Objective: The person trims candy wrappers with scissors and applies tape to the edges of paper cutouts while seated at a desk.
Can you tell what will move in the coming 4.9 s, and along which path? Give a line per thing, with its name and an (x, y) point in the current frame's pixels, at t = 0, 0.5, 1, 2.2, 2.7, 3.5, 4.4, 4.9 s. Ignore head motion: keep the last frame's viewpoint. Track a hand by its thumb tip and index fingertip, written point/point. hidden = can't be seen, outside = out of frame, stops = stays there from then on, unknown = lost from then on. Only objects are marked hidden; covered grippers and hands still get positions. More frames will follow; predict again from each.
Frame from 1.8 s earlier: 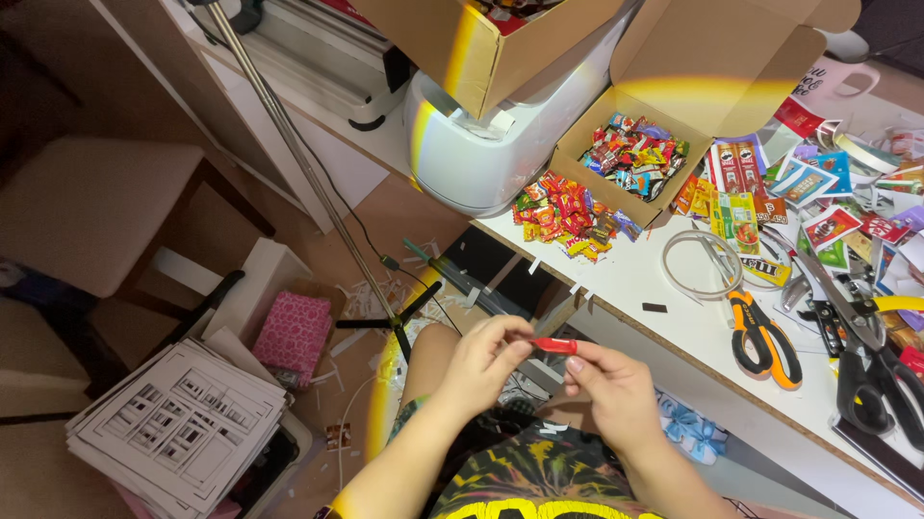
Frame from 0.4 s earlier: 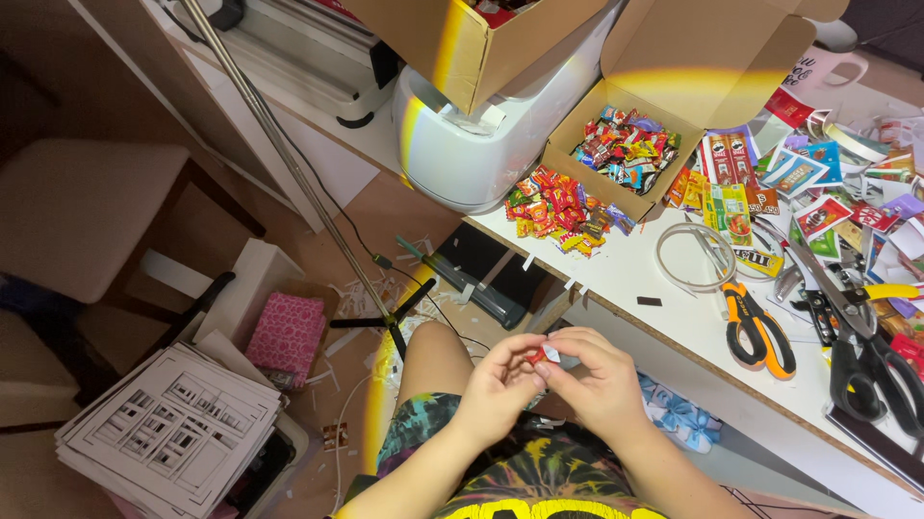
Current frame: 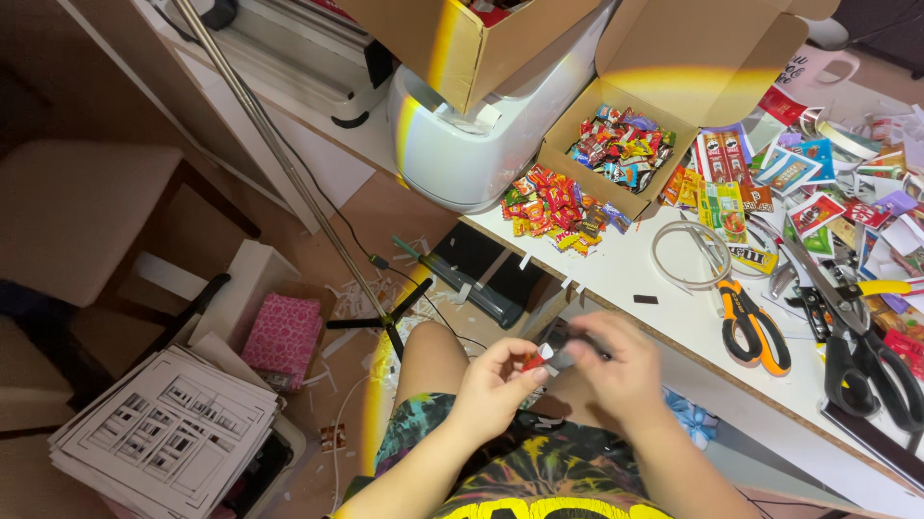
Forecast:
small red candy wrapper: (537, 360) (518, 347) (516, 351) (516, 383) (522, 389) (486, 355) (516, 357) (545, 386)
small strip of double-sided tape: hidden hidden (559, 359) (548, 365) (546, 366) (539, 347) (568, 360) (559, 386)
left hand: (545, 374)/(540, 357) (548, 357)/(538, 353) (554, 365)/(522, 365) (544, 372)/(524, 386) (544, 371)/(526, 384) (523, 355)/(497, 364) (509, 374)/(527, 371) (537, 392)/(549, 395)
right hand: (568, 345)/(571, 326) (610, 331)/(605, 324) (567, 366)/(562, 361) (553, 371)/(550, 368) (555, 371)/(548, 367) (602, 342)/(593, 324) (589, 361)/(585, 359) (571, 390)/(566, 391)

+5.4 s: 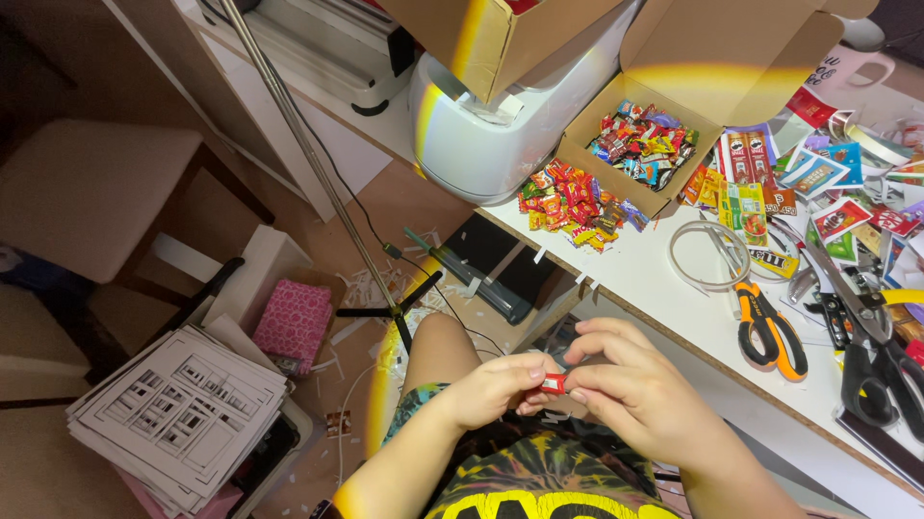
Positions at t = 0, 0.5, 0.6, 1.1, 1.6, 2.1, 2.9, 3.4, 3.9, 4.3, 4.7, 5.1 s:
small red candy wrapper: (553, 383) (565, 380) (562, 381) (570, 394) (566, 393) (564, 393) (567, 368) (552, 325) (549, 321) (542, 324) (541, 327) (547, 331)
orange and black scissors: (755, 311) (755, 311) (755, 311) (755, 311) (755, 311) (755, 311) (755, 311) (755, 311) (755, 311) (760, 305) (740, 290) (721, 289)
thin roll of white tape: (709, 255) (709, 255) (709, 255) (709, 255) (709, 255) (709, 255) (709, 255) (709, 255) (709, 255) (709, 255) (678, 248) (650, 254)
left hand: (546, 371)/(551, 392) (554, 369)/(560, 393) (550, 371)/(557, 391) (560, 381)/(564, 403) (558, 378)/(570, 401) (554, 377)/(565, 402) (556, 358)/(564, 334) (535, 311)/(552, 309) (538, 307)/(555, 299) (530, 311)/(545, 303) (529, 313)/(544, 306) (535, 317)/(548, 310)
right hand: (579, 389)/(570, 392) (598, 377)/(584, 382) (603, 380)/(591, 385) (585, 403)/(586, 359) (571, 403)/(568, 365) (603, 413)/(601, 381) (581, 380)/(578, 380) (598, 350)/(599, 341) (685, 315)/(684, 308) (713, 349)/(759, 323) (719, 332)/(735, 322) (679, 329)/(700, 320)

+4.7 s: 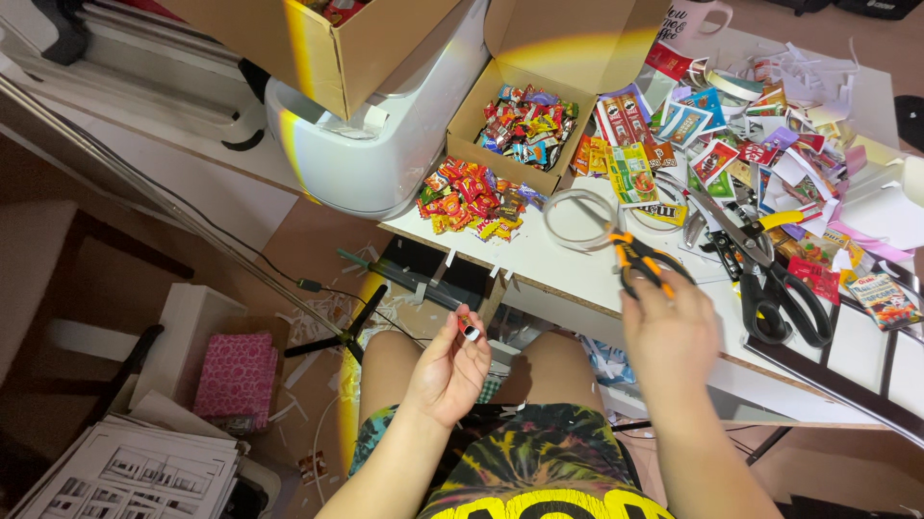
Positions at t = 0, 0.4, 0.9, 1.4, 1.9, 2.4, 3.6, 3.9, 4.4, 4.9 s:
orange and black scissors: (631, 254) (612, 258) (603, 263) (591, 247) (588, 264) stops
long metal tweezers: hidden (616, 233) (616, 233) (616, 233) (613, 236) (579, 269) (341, 463) (355, 480) (380, 474) (414, 477)
thin roll of white tape: (580, 221) (555, 235) stops
left hand: (453, 318)/(466, 307) (460, 320)/(471, 310) (463, 320)/(473, 311) (462, 320)/(472, 311) (449, 320)/(459, 312) (447, 323)/(459, 313) (442, 328)/(447, 320) (446, 331)/(451, 322) (454, 334)/(461, 323) (452, 332)/(459, 317)
right hand: (628, 295)/(638, 282) (593, 300)/(609, 288) (607, 280)/(625, 281) (563, 292)/(589, 275) (642, 253)/(658, 249) (624, 239)/(628, 234) (516, 397)/(525, 387) (511, 408)/(528, 405) (518, 420)/(533, 416) (558, 422)/(570, 409)

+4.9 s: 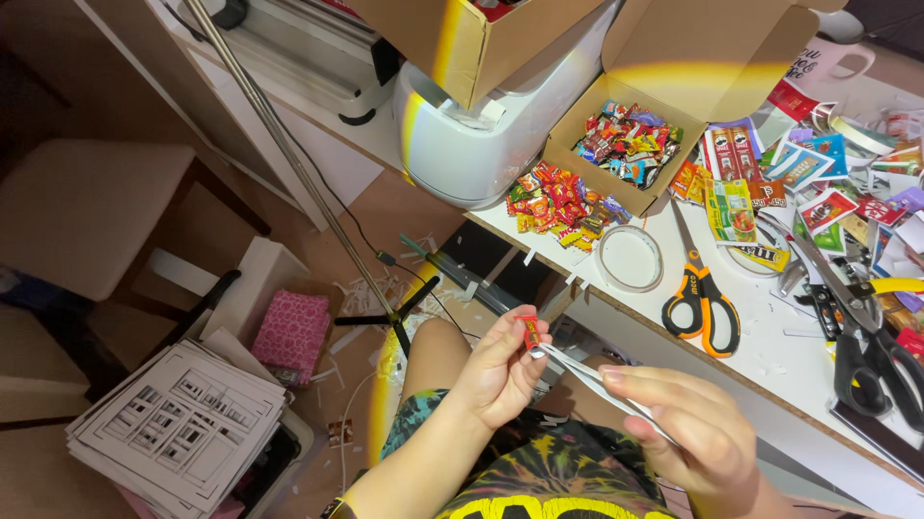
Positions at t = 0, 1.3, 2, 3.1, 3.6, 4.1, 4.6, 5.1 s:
small red candy wrapper: (531, 334) (526, 358) (515, 346) (544, 358) (549, 359) (546, 363) (550, 367) (554, 368)
long metal tweezers: (608, 392) (607, 340) (622, 377) (663, 414) (628, 422) (612, 426) (629, 431) (621, 437)
left hand: (521, 325)/(530, 313) (543, 356)/(546, 356) (511, 344)/(532, 365) (545, 371)/(555, 349) (552, 370)/(553, 349) (549, 368)/(556, 352) (555, 376)/(562, 358) (556, 376)/(562, 356)
right hand: (637, 426)/(655, 415) (645, 320)/(646, 326) (659, 315)/(635, 306) (626, 399)/(624, 309) (577, 385)/(581, 378) (566, 382)/(566, 375) (578, 391)/(575, 388) (578, 389)/(581, 392)

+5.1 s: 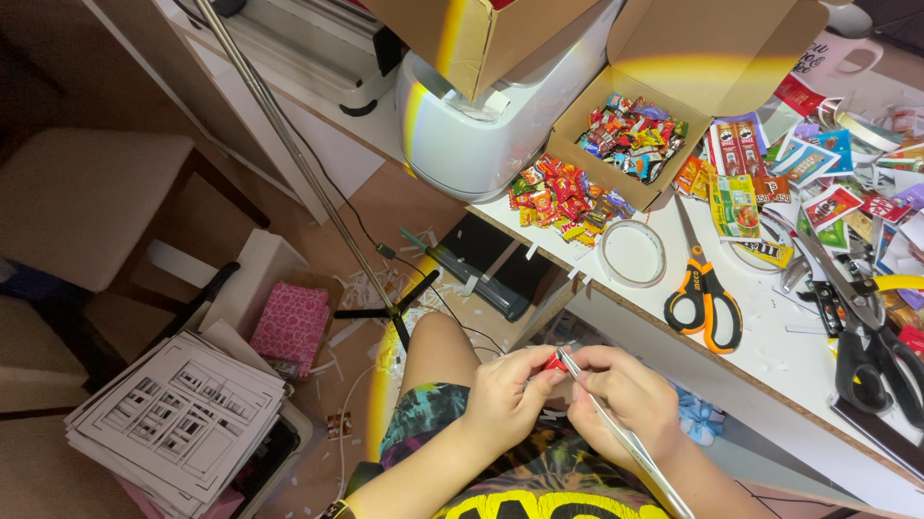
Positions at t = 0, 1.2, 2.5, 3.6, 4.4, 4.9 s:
small red candy wrapper: (556, 363) (534, 341) (546, 369) stops
long metal tweezers: (625, 434) (733, 281) (734, 265) stops
left hand: (558, 371)/(565, 352) (530, 326)/(561, 325) (544, 357)/(569, 371) (542, 360)/(563, 377) (546, 363)/(565, 369) (547, 367)/(568, 377)
right hand: (580, 385)/(584, 388) (739, 292)/(742, 266) (561, 354)/(549, 343) (557, 369)/(551, 355) (560, 364)/(553, 350) (559, 353)/(555, 356)

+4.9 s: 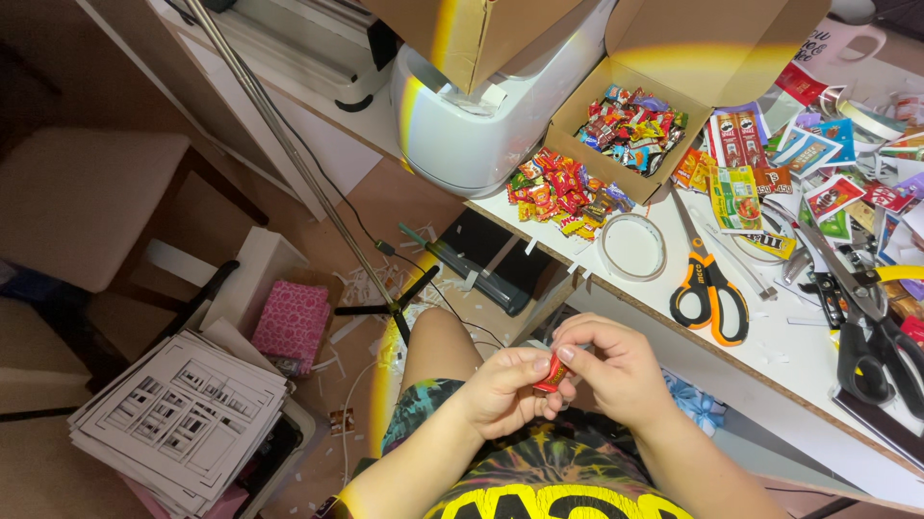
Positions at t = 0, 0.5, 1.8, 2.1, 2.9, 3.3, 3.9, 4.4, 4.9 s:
small red candy wrapper: (552, 371) (549, 365) (545, 368) (546, 366) (527, 336) (546, 332) (559, 350) stops
left hand: (550, 363)/(570, 372) (546, 358)/(569, 368) (548, 360)/(558, 377) (545, 357)/(558, 379) (534, 348)/(544, 325) (531, 339)/(539, 328) (541, 342)/(542, 347) stops
right hand: (561, 349)/(558, 352) (565, 339)/(567, 351) (556, 345)/(555, 356) (557, 337)/(561, 354) (556, 339)/(548, 353) (570, 332)/(565, 336) (584, 345)/(581, 360) (597, 336)/(590, 356) (591, 337)/(586, 355)

